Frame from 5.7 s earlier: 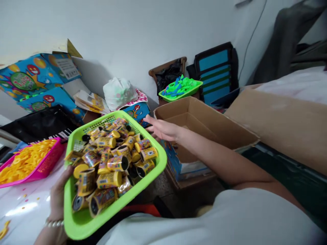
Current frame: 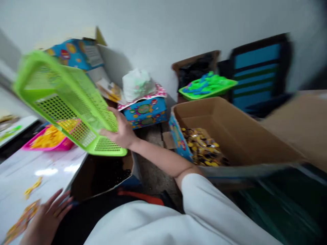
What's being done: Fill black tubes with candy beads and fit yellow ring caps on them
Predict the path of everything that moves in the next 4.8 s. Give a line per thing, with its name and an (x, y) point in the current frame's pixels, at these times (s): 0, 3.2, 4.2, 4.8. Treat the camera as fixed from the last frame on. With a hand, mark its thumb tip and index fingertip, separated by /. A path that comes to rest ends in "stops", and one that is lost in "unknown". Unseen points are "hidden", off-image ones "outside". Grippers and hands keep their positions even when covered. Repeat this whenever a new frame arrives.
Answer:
magenta plastic basket: hidden (236, 118) (230, 134) (204, 141)
left hand: (51, 202)/(60, 191) (98, 181)/(102, 177) (95, 182)/(99, 179) (95, 182)/(99, 178)
right hand: (99, 130)/(106, 109) (277, 116)/(267, 110) (257, 137)/(246, 129) (208, 135)/(202, 132)

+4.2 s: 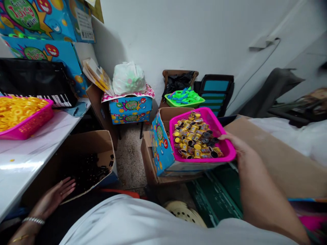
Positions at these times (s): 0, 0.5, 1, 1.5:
magenta plastic basket: (200, 135) (181, 139) (185, 137) (189, 135)
right hand: (217, 138)/(210, 132) (184, 135)/(179, 132) unknown

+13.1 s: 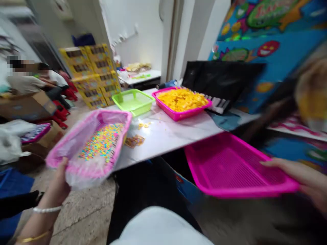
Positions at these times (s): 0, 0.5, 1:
plastic-lined pink basket of candy beads: (92, 144) (101, 145) (101, 145)
left hand: (71, 160)/(78, 161) (98, 180)/(103, 179) (169, 161)/(164, 156)

